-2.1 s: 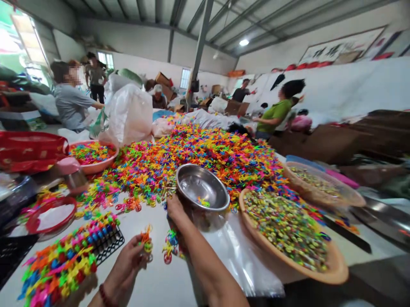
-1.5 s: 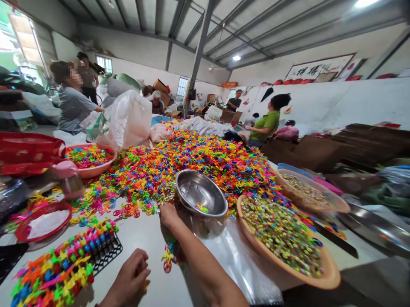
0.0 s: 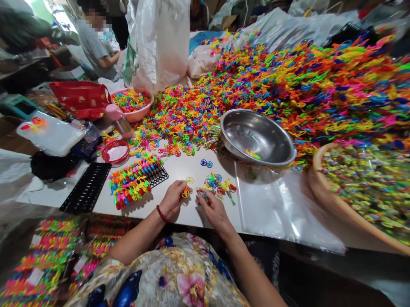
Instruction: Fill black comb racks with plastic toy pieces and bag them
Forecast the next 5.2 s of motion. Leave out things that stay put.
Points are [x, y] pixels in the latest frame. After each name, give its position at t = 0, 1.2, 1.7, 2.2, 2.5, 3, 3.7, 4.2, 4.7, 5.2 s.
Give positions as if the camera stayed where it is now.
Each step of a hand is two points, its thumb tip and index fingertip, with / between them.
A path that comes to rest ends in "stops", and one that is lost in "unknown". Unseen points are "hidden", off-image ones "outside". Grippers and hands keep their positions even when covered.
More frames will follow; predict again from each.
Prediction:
yellow and orange toy bicycle: [187, 189] [194, 194] [194, 194] [195, 195] [194, 194] [195, 195] [200, 196] [214, 189] [216, 187] hidden
green and pink toy bicycle: hidden hidden hidden hidden hidden hidden hidden [191, 151] [192, 151] [198, 173]
bunch of small wrapped toy pieces: [202, 194] [204, 198] [204, 199] [203, 201] [204, 200] [204, 202] [206, 204] [226, 196] [228, 202] [221, 185]
left hand: [188, 182]/[187, 186] [191, 185]/[193, 187] [190, 186]/[191, 187] [191, 186]/[193, 189] [191, 185]/[192, 188] [192, 188]/[193, 190] [198, 186]/[198, 190] [200, 167]/[199, 167] [192, 149]/[192, 150] [201, 176]/[195, 174]
right hand: [197, 196]/[196, 190] [197, 198]/[196, 195] [196, 198]/[196, 196] [197, 200]/[196, 196] [199, 199]/[198, 195] [199, 200]/[197, 196] [202, 202]/[198, 200] [226, 195]/[223, 186] [221, 198]/[218, 192] [217, 182]/[213, 175]

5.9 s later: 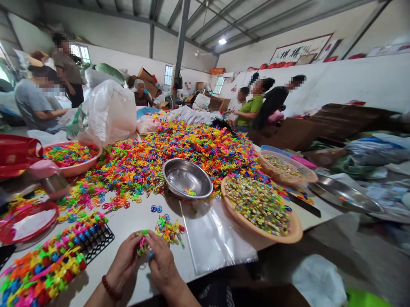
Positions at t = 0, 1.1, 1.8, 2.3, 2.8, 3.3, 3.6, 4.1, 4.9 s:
green and pink toy bicycle: [143, 242] [146, 243] [147, 243] [149, 242] [148, 243] [147, 244] [146, 243] [150, 242] [152, 241]
right hand: [150, 255]/[142, 238] [150, 245]/[148, 242] [151, 248]/[150, 243] [154, 245]/[153, 241] [152, 246]/[152, 242] [152, 248]/[149, 244] [151, 248]/[144, 249] [154, 243]/[153, 238] [156, 247]/[155, 241]

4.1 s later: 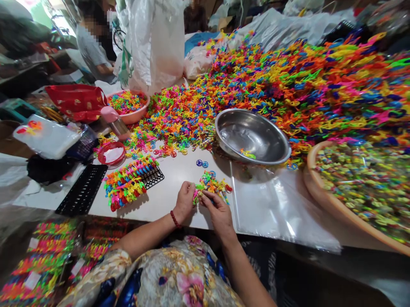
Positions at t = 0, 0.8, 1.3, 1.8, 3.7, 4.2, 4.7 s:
green and blue toy bicycle: hidden hidden hidden hidden [181, 170] [186, 177] [192, 189]
bunch of small wrapped toy pieces: hidden hidden hidden hidden hidden [210, 178] [215, 196]
left hand: [196, 182]/[194, 189] [198, 185]/[196, 191] [199, 185]/[197, 192] [198, 185]/[196, 191] [182, 171]/[181, 167] unknown
right hand: [202, 196]/[201, 191] [203, 199]/[203, 194] [204, 201]/[201, 195] [202, 201]/[198, 196] [198, 142]/[200, 145] [197, 176]/[202, 178] [206, 193]/[206, 191]

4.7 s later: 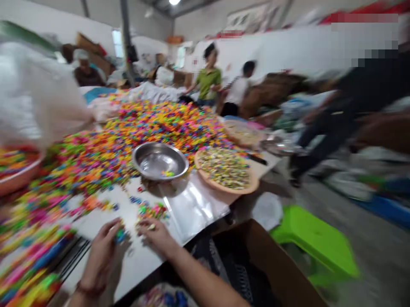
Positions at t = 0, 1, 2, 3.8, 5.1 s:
green and blue toy bicycle: [121, 234] [121, 245] [123, 245] hidden hidden
yellow and blue toy bicycle: hidden [99, 209] [99, 209] [116, 218] [117, 238]
bunch of small wrapped toy pieces: [147, 225] [138, 234] [141, 236] [132, 230] [127, 239]
left hand: [123, 225]/[116, 219] [115, 231]/[117, 239] [120, 230]/[120, 240] [122, 217]/[117, 210] [115, 229]/[118, 235]
right hand: [136, 229]/[138, 226] [125, 237]/[126, 241] [127, 243]/[128, 238] [131, 234]/[128, 229] [124, 236]/[125, 242]

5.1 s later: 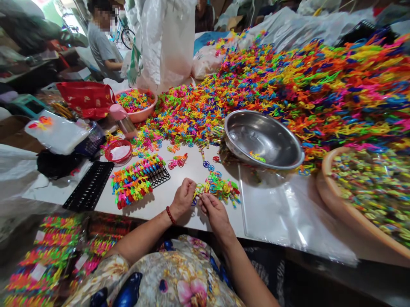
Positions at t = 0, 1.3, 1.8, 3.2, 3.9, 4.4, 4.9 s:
black comb rack with colorful toys: [139, 181] [139, 181] [139, 177] [150, 180] [159, 180] stops
yellow and blue toy bicycle: [198, 193] [173, 197] [155, 178] hidden hidden hidden hidden
green plastic toy bicycle: hidden hidden hidden [219, 186] [179, 185] [177, 184] [179, 188]
left hand: [195, 183]/[194, 188] [171, 195]/[177, 192] [146, 184]/[151, 174] [164, 195]/[169, 181] [172, 197]/[175, 179] [171, 196]/[173, 175] [177, 199]/[180, 181]
right hand: [202, 194]/[199, 198] [180, 200]/[174, 198] [153, 184]/[153, 186] [217, 196]/[222, 194] [176, 188]/[171, 186] stops

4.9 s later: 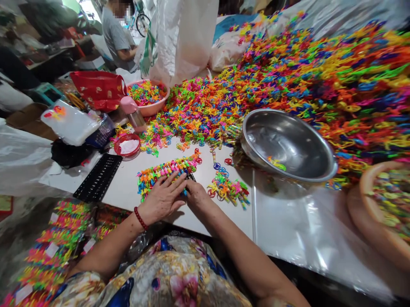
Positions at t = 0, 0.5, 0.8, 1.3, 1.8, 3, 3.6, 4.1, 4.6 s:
orange plastic toy bicycle: hidden [233, 188] [229, 186] [212, 186] [189, 183] hidden hidden hidden hidden
yellow and red toy bicycle: hidden hidden hidden hidden [210, 184] [214, 185] [196, 181] [192, 184] [191, 186]
left hand: [183, 201]/[188, 183] [183, 198]/[190, 181] [184, 197]/[188, 179] [184, 197]/[188, 185] [183, 193]/[189, 174] [188, 196]/[193, 177] [188, 198]/[191, 174] [189, 197]/[192, 173] [192, 199]/[194, 173]
right hand: [182, 188]/[178, 189] [232, 198]/[231, 196] [229, 193]/[230, 190] [204, 189]/[204, 187] [186, 188]/[183, 187] [213, 190]/[211, 189] [192, 184]/[192, 185] [189, 188]/[186, 187] [195, 184]/[189, 181]

